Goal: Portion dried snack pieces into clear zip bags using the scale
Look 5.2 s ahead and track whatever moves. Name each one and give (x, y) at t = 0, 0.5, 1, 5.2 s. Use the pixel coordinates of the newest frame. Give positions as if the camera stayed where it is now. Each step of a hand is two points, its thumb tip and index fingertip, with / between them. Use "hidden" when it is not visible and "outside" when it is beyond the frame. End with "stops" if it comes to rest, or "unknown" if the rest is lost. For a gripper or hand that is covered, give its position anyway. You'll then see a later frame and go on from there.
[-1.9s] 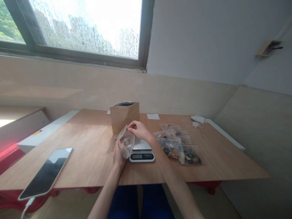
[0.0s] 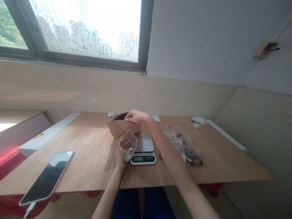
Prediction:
right hand: (126, 121)/(125, 124) (128, 116)/(128, 117) (128, 115)/(127, 118) (127, 114)/(125, 116)

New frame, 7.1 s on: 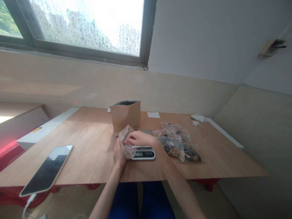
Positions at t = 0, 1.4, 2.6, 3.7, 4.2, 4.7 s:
clear zip bag, nearly empty: (127, 142) (133, 145) hidden (127, 144) (126, 143) (125, 145)
right hand: (131, 141)/(127, 146) (134, 162)/(130, 160) (126, 99)/(122, 101) (123, 101)/(121, 101) (122, 106)/(121, 103) (125, 127)/(126, 126)

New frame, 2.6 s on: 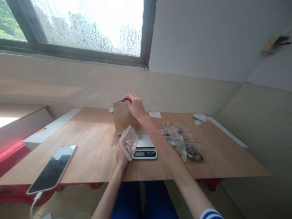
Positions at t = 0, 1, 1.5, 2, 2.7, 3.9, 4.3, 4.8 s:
clear zip bag, nearly empty: hidden (129, 143) (128, 143) (127, 145) (124, 149) (121, 148) stops
clear zip bag of dried snacks: (176, 146) (176, 146) (176, 146) (176, 146) (176, 146) (174, 149) (146, 147) (144, 150)
right hand: (127, 100)/(123, 101) (124, 101)/(122, 102) (123, 106)/(122, 103) (127, 127)/(128, 126) (159, 134)/(155, 135) (176, 145)/(175, 147) (158, 156)/(154, 159) (153, 158)/(152, 158)

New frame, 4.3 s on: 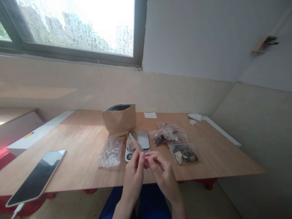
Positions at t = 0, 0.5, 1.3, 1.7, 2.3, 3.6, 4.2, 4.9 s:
clear zip bag of dried snacks: (136, 150) (134, 153) (136, 154) (143, 157) (136, 165) (133, 168) (133, 165) (118, 143)
left hand: (145, 153)/(146, 159) (144, 156)/(147, 156) (146, 158)/(148, 164) (134, 159)/(131, 170) unknown
right hand: (149, 159)/(144, 162) (144, 161)/(143, 161) (146, 156)/(144, 159) (160, 150)/(159, 153) (154, 150)/(153, 154) (129, 170)/(129, 154) (131, 164)/(127, 160) (149, 151)/(146, 146)

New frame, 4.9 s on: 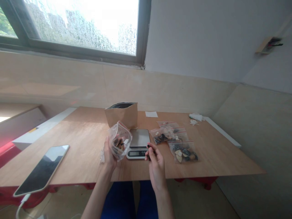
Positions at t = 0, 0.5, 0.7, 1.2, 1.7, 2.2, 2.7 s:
clear zip bag of dried snacks: (120, 141) (117, 135) (119, 135) (118, 136) (119, 136) (118, 137) hidden
dark dried snack piece: (149, 148) (148, 146) (140, 126) hidden hidden hidden hidden
left hand: (109, 137)/(119, 135) (110, 133)/(114, 132) (111, 133)/(116, 133) stops
right hand: (150, 148)/(148, 144) (148, 147)/(147, 144) (138, 125)/(137, 122) (119, 90)/(114, 90) (123, 97)/(122, 96) (123, 116)/(116, 118) (113, 140)/(112, 141)

